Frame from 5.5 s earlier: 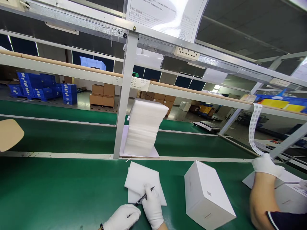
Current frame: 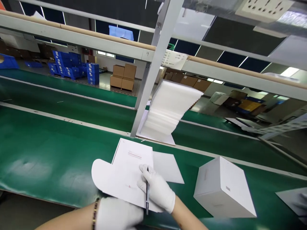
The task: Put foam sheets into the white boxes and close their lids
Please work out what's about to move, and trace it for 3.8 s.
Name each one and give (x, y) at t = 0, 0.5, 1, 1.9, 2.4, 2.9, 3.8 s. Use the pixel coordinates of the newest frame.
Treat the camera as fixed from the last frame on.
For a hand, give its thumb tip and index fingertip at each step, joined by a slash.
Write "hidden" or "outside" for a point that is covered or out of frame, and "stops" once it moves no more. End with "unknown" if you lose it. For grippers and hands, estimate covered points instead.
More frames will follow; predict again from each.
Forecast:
black pen: (147, 192) (150, 192) (154, 193) (158, 168) (175, 185) (156, 134) (157, 142)
white cardboard box: (130, 176) (132, 171) (133, 167) (129, 168) (123, 166) (130, 175) (130, 176)
right hand: (141, 179)/(139, 172) (148, 179)/(149, 179) (151, 179)/(154, 185) (153, 162)/(149, 166) (163, 170)/(152, 164) (143, 133)/(146, 142) (145, 141)/(149, 151)

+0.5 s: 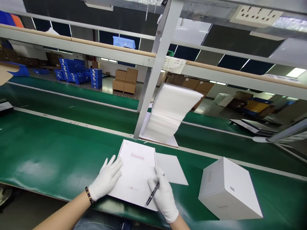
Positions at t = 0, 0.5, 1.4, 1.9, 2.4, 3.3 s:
black pen: (153, 193) (157, 194) (160, 169) (177, 184) (158, 135) (159, 143)
white cardboard box: (135, 172) (136, 168) (132, 170) (127, 166) (134, 176) (133, 177)
left hand: (119, 172)/(121, 161) (124, 168)/(121, 153) unknown
right hand: (151, 180)/(152, 181) (154, 180)/(157, 186) (156, 164)/(152, 168) (165, 169)/(155, 164) (146, 135)/(148, 144) (147, 142)/(152, 152)

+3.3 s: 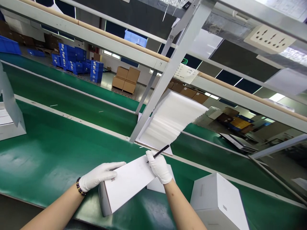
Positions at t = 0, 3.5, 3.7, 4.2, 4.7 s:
black pen: (159, 153) (129, 192) (122, 182) (190, 153) (177, 183)
white cardboard box: (127, 185) (216, 196) (216, 196) (216, 196) hidden
white cardboard box: (10, 120) (131, 172) (132, 173) (129, 173) (136, 195)
white foam sheet: (158, 182) (126, 169) (125, 169) (125, 174) hidden
left hand: (119, 173)/(126, 164) (122, 177)/(120, 160) (123, 176)/(126, 160) unknown
right hand: (147, 150)/(150, 160) (122, 192)/(127, 168) (121, 177)/(129, 166) (183, 144)/(175, 147) (169, 165)/(161, 173)

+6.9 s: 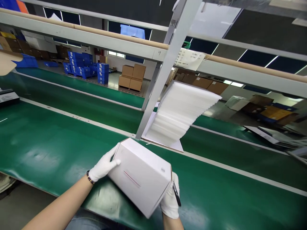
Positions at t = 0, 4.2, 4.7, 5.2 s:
black pen: (176, 194) hidden hidden (132, 195)
white cardboard box: (141, 177) hidden hidden (245, 219)

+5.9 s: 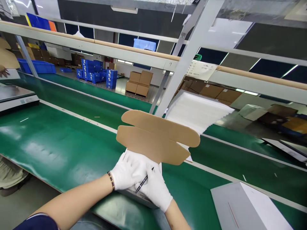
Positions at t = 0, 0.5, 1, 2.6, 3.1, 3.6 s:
black pen: (144, 181) (208, 167) (191, 189) (181, 174) (173, 164) hidden
white cardboard box: (141, 172) (141, 172) (141, 184) (145, 158) (145, 154) (148, 181)
white foam sheet: (140, 167) (140, 176) hidden hidden hidden hidden
left hand: (141, 179)/(144, 162) (118, 125)/(126, 130) (131, 163)/(134, 160) (129, 153)/(129, 148) (130, 144)/(126, 137) (135, 162)/(131, 146)
right hand: (137, 184)/(142, 168) (203, 151)/(192, 153) (176, 178)/(173, 185) (172, 164)/(175, 173) (169, 156)/(170, 160) unknown

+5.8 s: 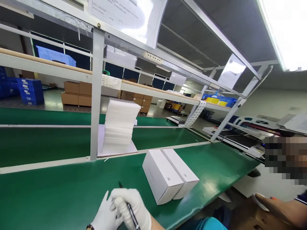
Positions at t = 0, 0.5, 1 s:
black pen: (130, 208) (128, 108) (129, 109)
right hand: (116, 200)/(110, 202) (122, 108)/(128, 102) (129, 106)/(129, 107)

